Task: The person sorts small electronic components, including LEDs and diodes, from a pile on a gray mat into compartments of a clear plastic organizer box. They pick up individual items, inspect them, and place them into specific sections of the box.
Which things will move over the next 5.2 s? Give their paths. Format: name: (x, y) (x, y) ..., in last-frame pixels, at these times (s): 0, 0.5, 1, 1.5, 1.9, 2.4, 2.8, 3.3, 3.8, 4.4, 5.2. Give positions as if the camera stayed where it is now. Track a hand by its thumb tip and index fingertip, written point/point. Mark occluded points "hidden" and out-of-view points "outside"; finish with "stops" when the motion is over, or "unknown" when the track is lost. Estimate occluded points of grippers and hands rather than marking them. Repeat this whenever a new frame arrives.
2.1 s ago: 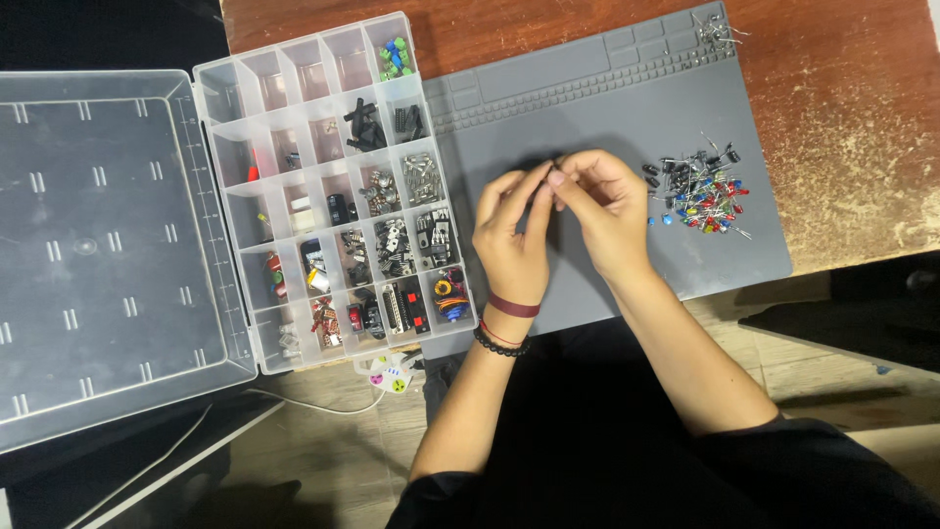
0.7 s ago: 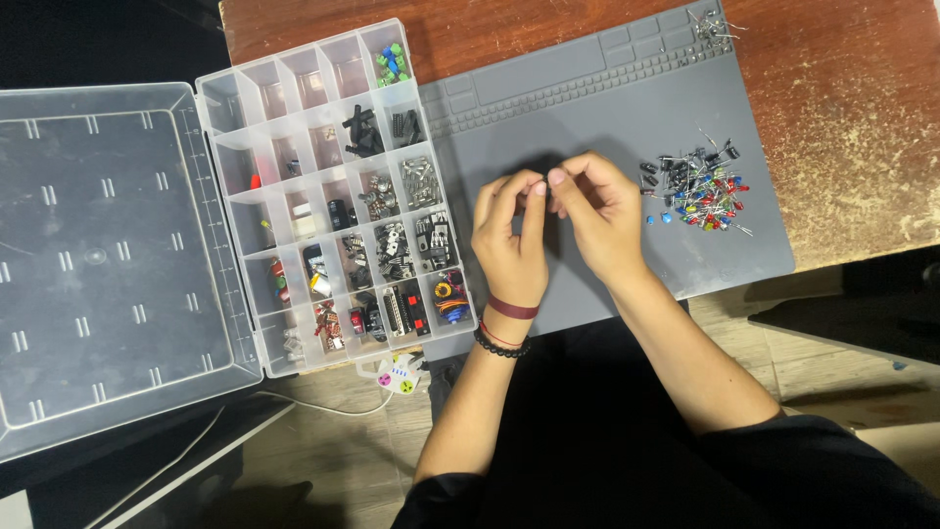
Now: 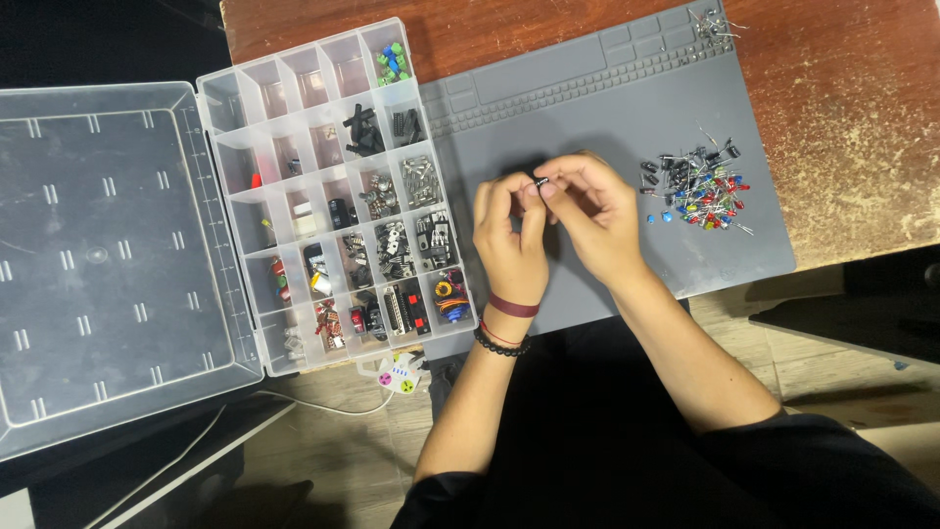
small black capacitor: (540, 182) (544, 175) (542, 174) (537, 174) (537, 177) (432, 163) (336, 151) (291, 157) stops
small black capacitor: (649, 166) (649, 166) (649, 166) (649, 166) (649, 166) (649, 166) (649, 166) (649, 166) (649, 166) (649, 171) (548, 166)
left hand: (529, 186)/(534, 188) (540, 183)/(540, 170) (531, 184)/(537, 171) (534, 187)/(533, 176) (522, 184)/(524, 177) (519, 189)/(534, 197) (528, 191)/(528, 169) (525, 195)/(530, 188) (528, 189)/(542, 195) (533, 186)/(550, 196) (545, 185)/(544, 162)
right hand: (542, 182)/(539, 174) (554, 174)/(549, 167) (545, 172)/(547, 185) (542, 178)/(542, 167) (535, 182)/(533, 169) (537, 142)/(537, 176) (310, 177)/(305, 163) (266, 157)/(255, 140) (631, 107)/(633, 99) (657, 178)/(647, 168) (546, 173)/(550, 162)

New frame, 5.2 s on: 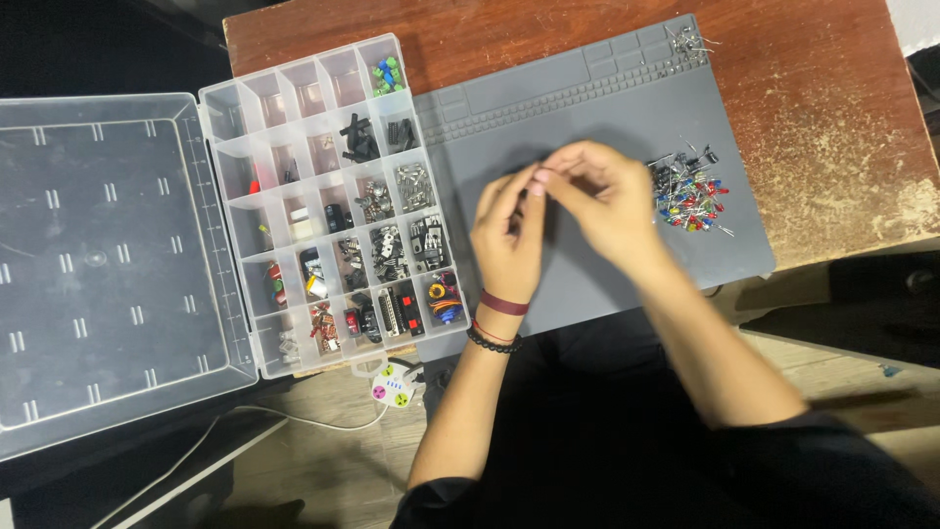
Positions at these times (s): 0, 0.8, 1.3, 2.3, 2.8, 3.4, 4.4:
left hand: (535, 187)/(535, 165) (532, 189)/(533, 162) (513, 184)/(504, 162) (522, 186)/(532, 170) (532, 188)/(530, 165) (530, 186)/(524, 162) (537, 193)/(528, 179)

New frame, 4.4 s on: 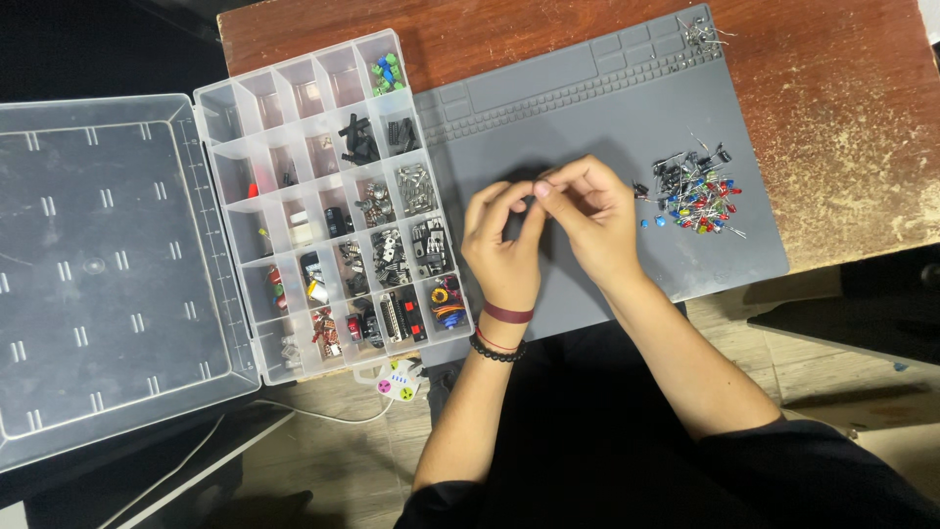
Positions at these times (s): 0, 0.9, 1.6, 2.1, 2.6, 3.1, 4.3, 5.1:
small black capacitor: (533, 188) (539, 177) (531, 186) (541, 180) hidden hidden (545, 186) (551, 180)
left hand: (541, 197)/(532, 183) (542, 193)/(539, 171) (521, 191)/(529, 188) (532, 193)/(539, 180) (531, 191)/(535, 192) (546, 197)/(550, 184) (533, 191)/(529, 171) (541, 195)/(542, 174)
right hand: (538, 188)/(544, 186) (535, 185)/(547, 173) (535, 187)/(530, 173) (549, 178)/(552, 187) (540, 182)/(543, 202) (556, 173)/(560, 217) (563, 172)/(569, 171) (560, 177)/(558, 179)

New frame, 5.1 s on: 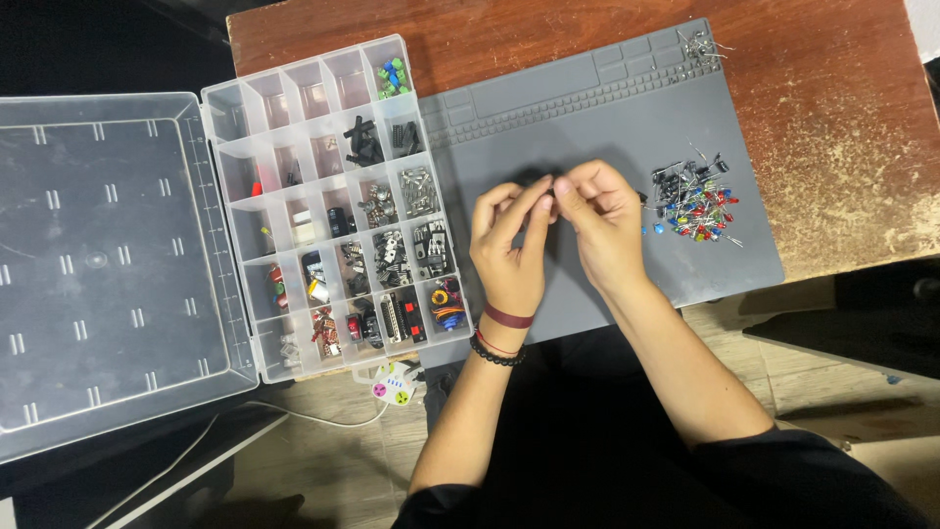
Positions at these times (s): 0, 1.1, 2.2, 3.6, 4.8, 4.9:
small black capacitor: (552, 185) (536, 190) (529, 196) (441, 134) (295, 152) (295, 152)
left hand: (543, 199)/(544, 178) (529, 196)/(532, 175) (512, 201)/(532, 219) (496, 209)/(502, 196) (516, 215)/(525, 216) (518, 211)/(527, 216)
right hand: (561, 182)/(560, 185) (544, 191)/(551, 178) (532, 200)/(523, 183) (415, 152)/(409, 128) (566, 156)/(568, 142) (638, 171)/(635, 153)

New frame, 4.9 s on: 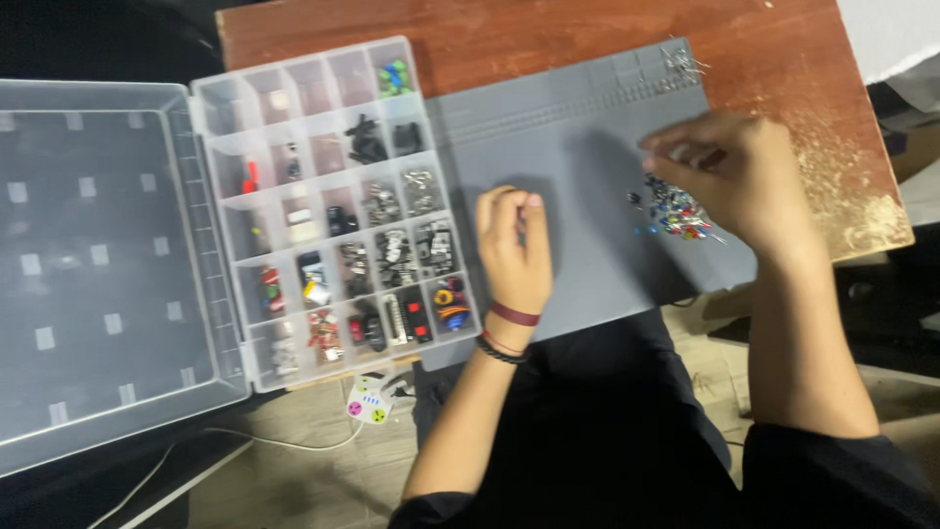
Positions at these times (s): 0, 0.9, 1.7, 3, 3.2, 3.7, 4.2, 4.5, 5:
small black capacitor: hidden (655, 177) (556, 181) (561, 177) (546, 180) (558, 183) (552, 183) (548, 183) (562, 179)
left hand: (531, 200)/(539, 206) (543, 186)/(547, 195) (549, 187)/(557, 163) (547, 188)/(554, 177) (535, 184)/(541, 176) (549, 186)/(553, 179) (553, 186)/(554, 196) (538, 185)/(539, 196) (558, 187)/(557, 172)
right hand: (646, 163)/(644, 145) (640, 178)/(642, 169) (554, 187)/(557, 170) (559, 181)/(564, 167) (547, 188)/(549, 176) (564, 179)/(558, 183) (564, 176)/(557, 193) (554, 185)/(549, 171) (569, 175)/(560, 184)

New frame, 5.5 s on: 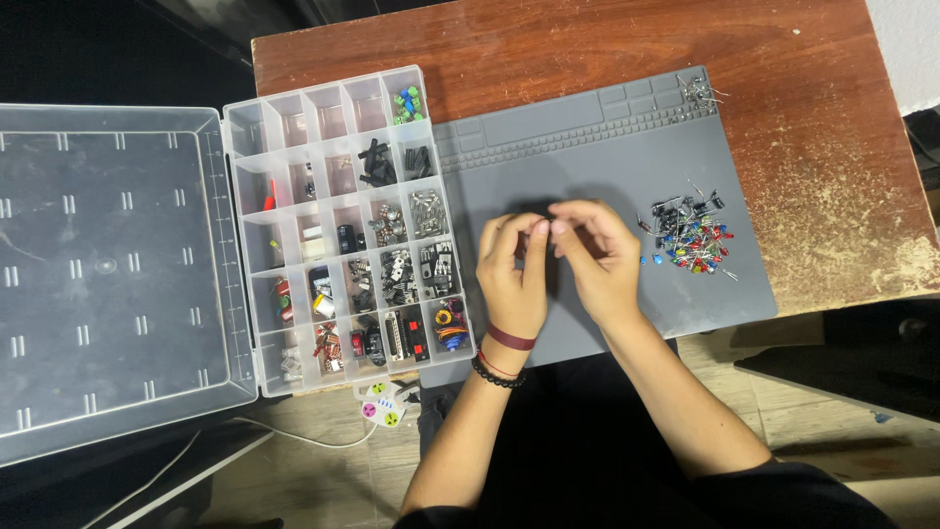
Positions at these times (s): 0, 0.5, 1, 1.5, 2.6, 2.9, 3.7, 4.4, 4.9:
small black capacitor: (551, 219) (551, 218) (545, 215) hidden (307, 182) stops
right hand: (557, 220)/(552, 209) (556, 216)/(556, 210) (555, 214)/(551, 200) (465, 186)/(468, 170) (567, 151)/(568, 144) (711, 177)/(711, 164) (664, 207)/(663, 200) (660, 197)/(658, 200) (661, 193)/(670, 197)

